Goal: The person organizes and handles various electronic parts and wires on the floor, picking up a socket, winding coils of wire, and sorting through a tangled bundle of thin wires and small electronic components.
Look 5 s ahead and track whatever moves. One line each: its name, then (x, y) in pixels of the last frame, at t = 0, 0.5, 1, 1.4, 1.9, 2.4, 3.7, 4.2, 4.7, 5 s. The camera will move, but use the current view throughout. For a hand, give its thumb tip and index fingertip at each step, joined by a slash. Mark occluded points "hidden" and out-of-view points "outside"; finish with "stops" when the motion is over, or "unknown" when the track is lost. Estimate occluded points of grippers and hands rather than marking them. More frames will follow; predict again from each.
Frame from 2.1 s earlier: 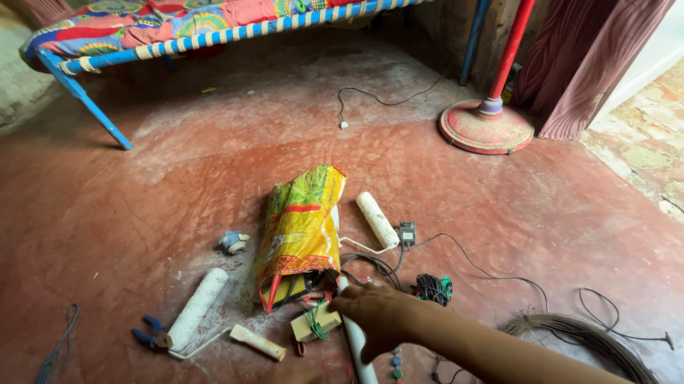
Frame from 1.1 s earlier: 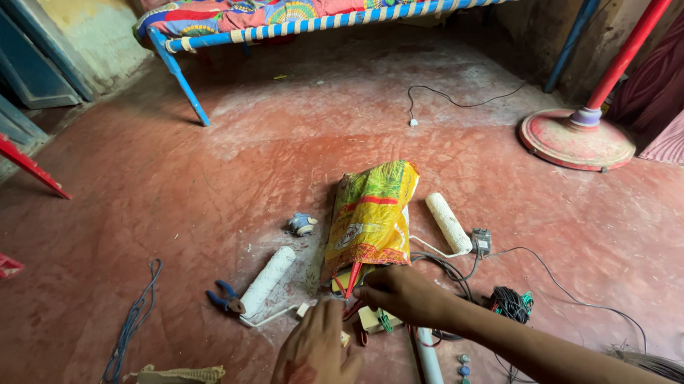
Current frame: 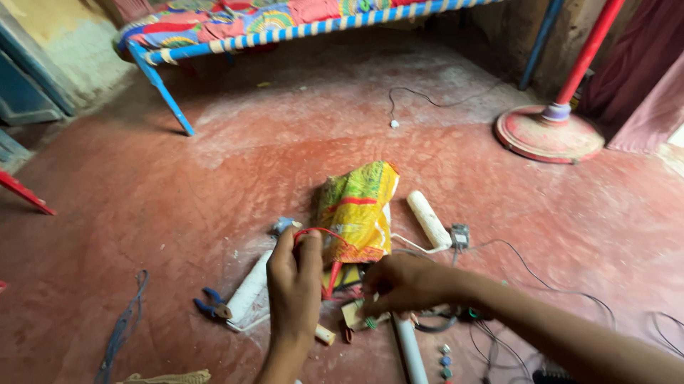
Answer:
red and black wire: (317, 236) (367, 288) (305, 286) (305, 263) (322, 255) (312, 247) (331, 283) hidden hidden hidden
left hand: (309, 230)/(309, 255) (371, 287)/(365, 285) (292, 248)/(309, 261) (313, 244)/(327, 236) (333, 245)/(341, 232) (325, 244)/(345, 242) (341, 309)/(333, 271) (244, 326)/(251, 326) (148, 362)/(139, 344) (281, 320)/(271, 300)
right hand: (362, 317)/(374, 312) (371, 276)/(375, 276) (327, 282)/(329, 273) (330, 276)/(324, 277) (351, 254)/(344, 266) (349, 256)/(342, 267) (350, 307)/(351, 301) (328, 321)/(324, 309) (349, 335)/(349, 337) (384, 370)/(376, 364)

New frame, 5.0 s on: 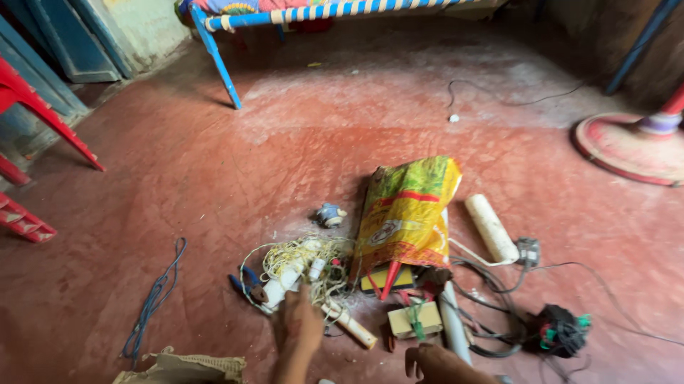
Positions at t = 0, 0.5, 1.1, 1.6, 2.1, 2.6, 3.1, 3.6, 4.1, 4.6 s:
tangled bundle of yellow and white wires: (296, 272) (305, 260) (328, 292) (442, 360) (491, 366) (384, 294) (430, 292) (398, 312) (441, 342) (312, 314)
strip of small colored paint pots: (336, 263) (336, 263) (344, 289) (358, 295) (379, 304) (414, 318) (405, 278) (398, 242) (442, 265) (492, 237)
left hand: (316, 309)/(307, 286) (299, 269)/(299, 243) (320, 303)/(312, 306) (400, 251)/(388, 259) (433, 293)/(414, 225) (346, 220)/(365, 218) (430, 288)/(372, 211) (369, 248)/(373, 229) (406, 258)/(394, 296) (261, 273)/(266, 263)
right hand: (422, 381)/(414, 372) outside/(398, 368) (397, 359)/(395, 328) (389, 305)/(398, 297) (445, 259)/(428, 227) (404, 332)/(372, 288) (422, 228)/(394, 241) (428, 259)/(422, 248) (455, 297)/(449, 258) (543, 232)/(517, 227)

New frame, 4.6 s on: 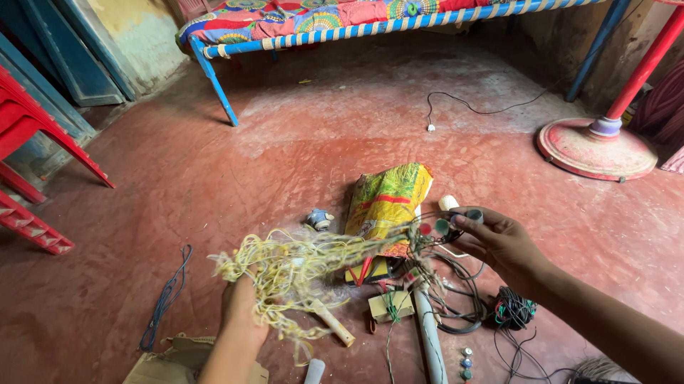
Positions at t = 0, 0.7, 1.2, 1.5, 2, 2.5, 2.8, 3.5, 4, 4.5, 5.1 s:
tangled bundle of yellow and white wires: (289, 275) (380, 319) (338, 302) (333, 308) (348, 321) (344, 317) (351, 315) (315, 310) (365, 319) (356, 307) (363, 316)
strip of small colored paint pots: (435, 227) (391, 254) (384, 276) (378, 278) (381, 270) (403, 242) (383, 272) (414, 306) (386, 276) (391, 284) (401, 273)
left hand: (257, 262)/(262, 256) (386, 290)/(380, 271) (338, 291)/(339, 276) (345, 288)/(336, 277) (367, 299)/(359, 289) (347, 305)/(337, 299) (372, 288)/(368, 264) (321, 270)/(314, 273) (376, 283)/(365, 284) (337, 248)/(331, 260) (376, 275)/(367, 276)
right hand: (464, 219)/(449, 217) (419, 236)/(436, 232) (381, 288)/(378, 279) (387, 277)/(379, 266) (379, 275)/(374, 259) (406, 245)/(399, 242) (393, 265)/(395, 290) (411, 311)/(421, 323) (386, 275)/(382, 284) (391, 296)/(395, 287) (397, 280)/(400, 277)

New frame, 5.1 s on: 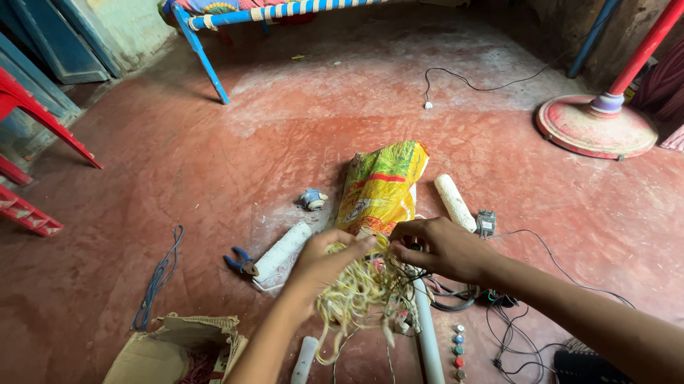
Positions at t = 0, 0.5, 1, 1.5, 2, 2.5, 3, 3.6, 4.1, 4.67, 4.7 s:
tangled bundle of yellow and white wires: (358, 286) (361, 284) (354, 270) (356, 273) (370, 275) (382, 281) (378, 292) (381, 290) (394, 292) (382, 284) (379, 281)
strip of small colored paint pots: (397, 244) (396, 244) (398, 250) (404, 259) (394, 260) (402, 259) (412, 248) (422, 253) (429, 241) (427, 236) (427, 233)
left hand: (372, 245)/(362, 247) (361, 247)/(360, 254) (339, 226)/(335, 238) (362, 242)/(356, 248) (373, 261)/(368, 249) (379, 268)/(375, 256) (379, 252)/(366, 248) (385, 267)/(383, 255) (407, 259)/(409, 242) (388, 255)/(381, 242) (384, 253)/(373, 238)
right hand: (392, 250)/(395, 248) (392, 244)/(390, 252) (395, 241)/(391, 263) (397, 247)/(408, 272) (394, 257)/(390, 274) (397, 257)/(397, 262) (404, 253)/(406, 247) (420, 264)/(410, 259) (426, 243)/(413, 244) (426, 240)/(424, 250) (427, 236)/(425, 248)

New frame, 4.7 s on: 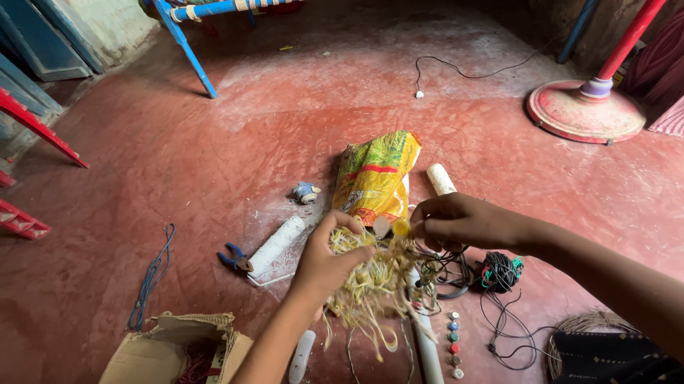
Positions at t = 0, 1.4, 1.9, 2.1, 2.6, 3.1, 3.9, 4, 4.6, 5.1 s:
tangled bundle of yellow and white wires: (370, 281) (390, 283) (373, 287) (361, 293) (358, 265) (359, 286) (375, 269) (378, 269) (351, 288) (377, 299)
strip of small colored paint pots: (418, 229) (406, 216) (409, 251) (401, 242) (391, 223) (379, 239) (377, 207) (381, 205) (409, 205) (421, 258)
left hand: (374, 251)/(363, 236) (365, 245)/(375, 256) (357, 233)/(348, 249) (338, 244)/(330, 254) (343, 298)/(339, 264) (354, 231)/(350, 242) (395, 258)/(380, 230) (385, 257)/(357, 226) (412, 285)/(425, 274) (347, 277)/(337, 258)
right hand: (417, 233)/(416, 245) (401, 220)/(401, 221) (406, 269)/(398, 249) (400, 257)/(391, 250) (394, 226)/(388, 230) (367, 231)/(372, 245) (378, 207)/(368, 206) (383, 208)/(377, 202) (393, 208)/(412, 200) (412, 253)/(416, 274)

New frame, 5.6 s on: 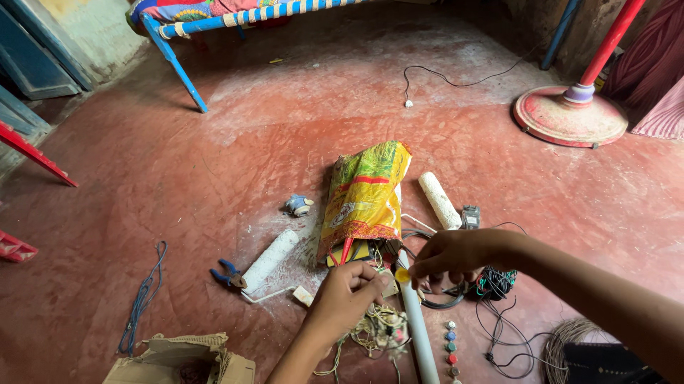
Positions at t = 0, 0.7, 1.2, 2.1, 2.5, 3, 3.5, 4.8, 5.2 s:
tangled bundle of yellow and white wires: (376, 325) (369, 319) (353, 321) (363, 346) (366, 342) (378, 292) (386, 265) (410, 254) (442, 219)
strip of small colored paint pots: (419, 277) (395, 254) (441, 195) (464, 308) (472, 349) stops
left hand: (384, 285)/(381, 291) (394, 279)/(384, 271) (410, 281)/(406, 319) outside/(356, 332) (374, 355)/(344, 308) (397, 311)/(375, 252) (413, 296)/(408, 272) (404, 265)/(413, 259) (437, 263)/(401, 229)
right hand: (416, 273)/(423, 289) (380, 256)/(382, 257) (432, 200)/(436, 202) (464, 308)/(461, 285) (366, 348)/(393, 317) (383, 278)/(380, 281) (376, 230)/(364, 242) (400, 230)/(394, 220) (439, 193)/(427, 181)

